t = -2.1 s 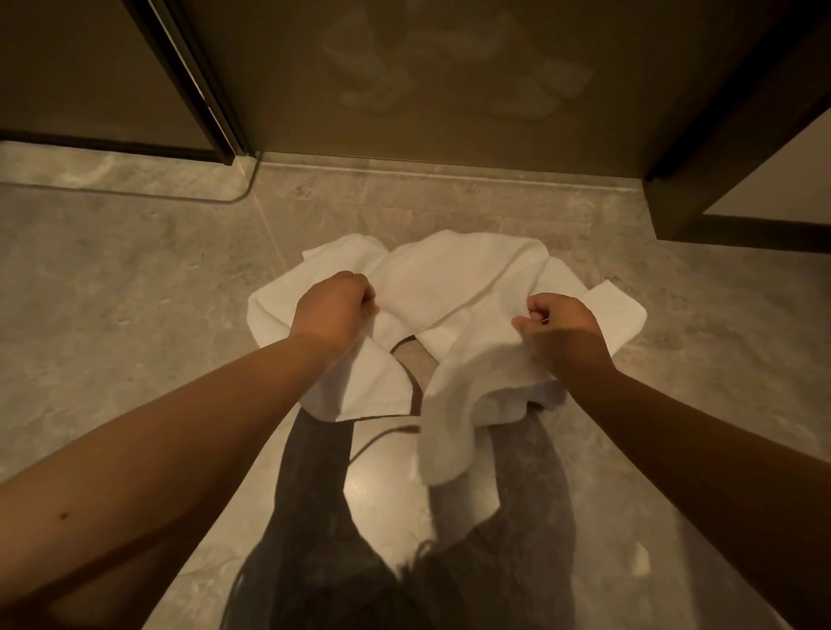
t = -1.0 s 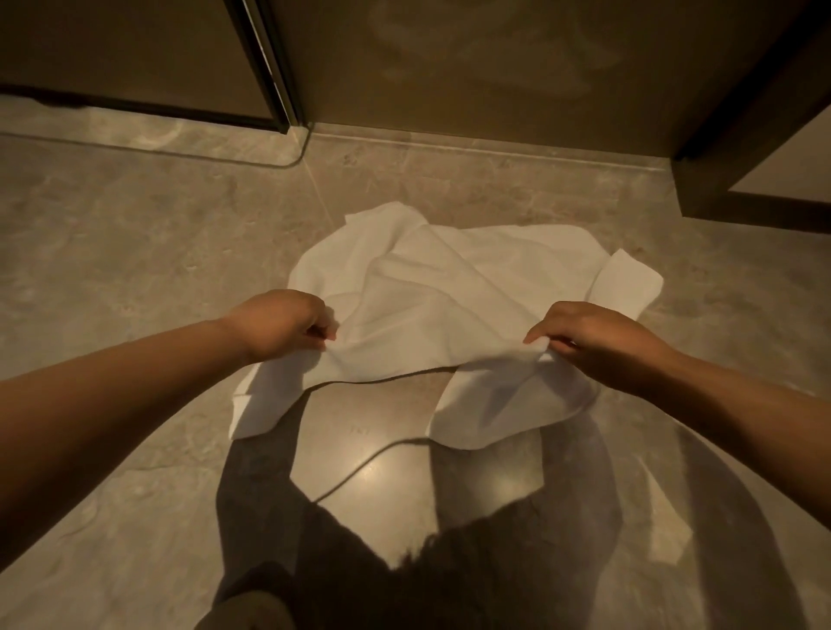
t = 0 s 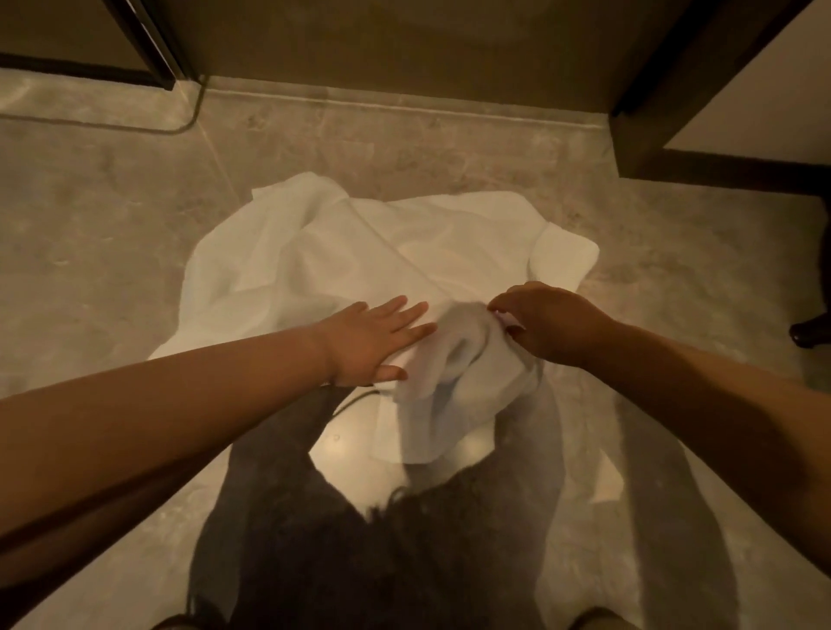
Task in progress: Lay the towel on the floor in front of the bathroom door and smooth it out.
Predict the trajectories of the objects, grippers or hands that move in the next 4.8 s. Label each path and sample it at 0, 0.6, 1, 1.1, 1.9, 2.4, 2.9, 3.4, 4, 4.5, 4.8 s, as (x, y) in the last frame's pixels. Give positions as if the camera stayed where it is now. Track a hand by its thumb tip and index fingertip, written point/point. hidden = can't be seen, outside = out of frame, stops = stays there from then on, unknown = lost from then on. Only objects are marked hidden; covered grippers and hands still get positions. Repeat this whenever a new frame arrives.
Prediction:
white towel: (396, 292) (401, 308) (402, 309) (403, 310) (402, 321) (405, 338) (416, 340) (447, 345) (425, 352) (412, 354) (415, 352)
left hand: (409, 370)/(435, 318) (386, 398)/(418, 348) (378, 401)/(410, 351) (376, 402)/(407, 353) (366, 422)/(403, 380) (386, 463)/(419, 414) (385, 367)/(405, 312) (426, 351)/(437, 302) (320, 302)/(314, 253) (282, 290)/(263, 241) (330, 290)/(323, 232)
right hand: (503, 325)/(485, 307) (564, 374)/(548, 306) (505, 364)/(512, 337) (505, 369)/(524, 326) (516, 378)/(538, 323) (553, 347)/(557, 303) (506, 366)/(516, 291) (523, 359)/(538, 292) (445, 355)/(465, 269) (451, 369)/(467, 286) (451, 371)/(464, 286)

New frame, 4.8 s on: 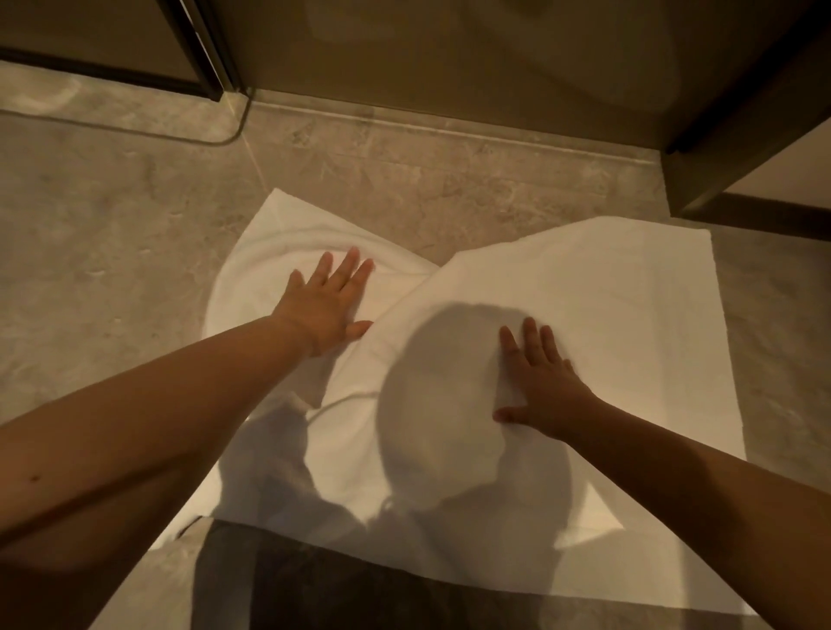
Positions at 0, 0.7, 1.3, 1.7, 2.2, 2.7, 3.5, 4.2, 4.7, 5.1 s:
white towel: (454, 390) (437, 394) (434, 392) (429, 382) (442, 391) (441, 399) (447, 367) (450, 356) stops
left hand: (369, 319)/(365, 257) (337, 334)/(318, 239) (386, 281)/(365, 241) (376, 282)/(350, 229) (383, 380)/(374, 319) (380, 377)/(361, 318) (397, 386)/(367, 303) (394, 369)/(369, 287) (387, 378)/(378, 314) (385, 413)/(388, 349)
right hand: (491, 412)/(509, 323) (503, 432)/(515, 337) (475, 378)/(502, 299) (476, 401)/(500, 313) (490, 399)/(527, 322) (520, 441)/(566, 359) (524, 414)/(572, 335) (519, 400)/(570, 325) (510, 395)/(552, 323) (503, 433)/(517, 356)

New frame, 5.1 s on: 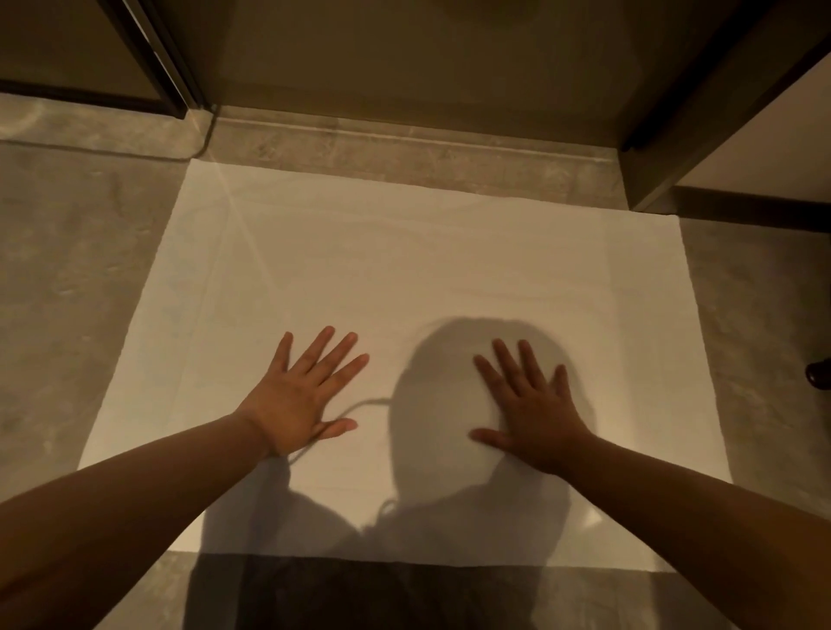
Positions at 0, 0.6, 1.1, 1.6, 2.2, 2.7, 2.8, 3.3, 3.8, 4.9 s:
white towel: (418, 353) (421, 358) (415, 368) (409, 360) (428, 325) (396, 356) (400, 359) (409, 356) (422, 362) (399, 345)
left hand: (355, 416)/(357, 354) (353, 454)/(360, 385) (168, 505)/(164, 417) (318, 483)/(327, 404) (534, 550)/(563, 502) (412, 360)/(398, 305) (380, 344)/(357, 289) (362, 336)/(339, 282) (352, 334)/(329, 280) (327, 316)/(305, 269)
right hand: (471, 430)/(483, 353) (463, 451)/(473, 361) (365, 456)/(375, 360) (418, 485)/(412, 394) (654, 549)/(697, 498) (520, 425)/(560, 365) (503, 407)/(542, 347) (480, 398)/(521, 337) (471, 396)/(513, 333) (439, 233)/(459, 196)

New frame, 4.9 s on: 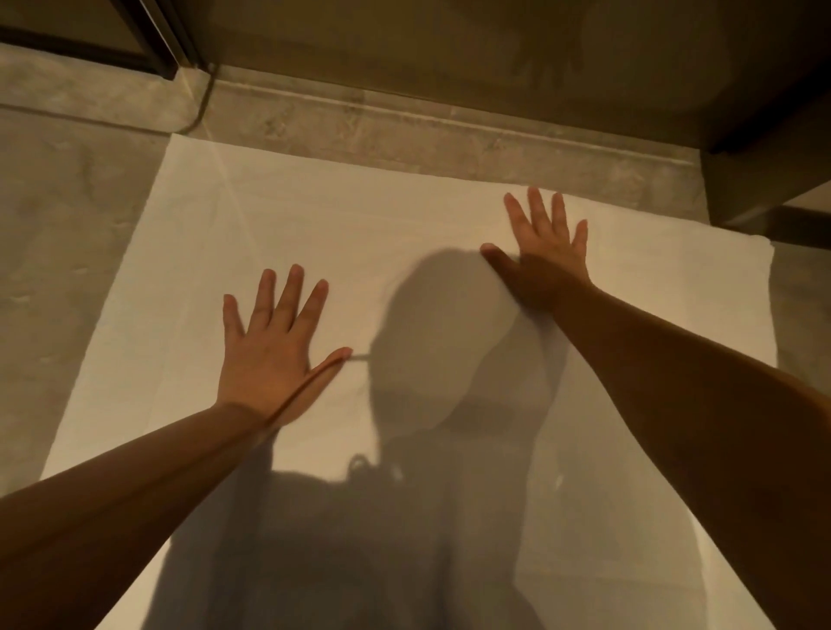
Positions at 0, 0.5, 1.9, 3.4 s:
white towel: (428, 383) (427, 385) (434, 368) (541, 416)
left hand: (343, 344)/(319, 282) (343, 344)/(319, 282) (459, 362)/(452, 301) (473, 394)/(438, 246)
right hand: (484, 245)/(508, 198) (437, 295)/(445, 240) (597, 266)/(610, 226) (639, 357)/(676, 265)

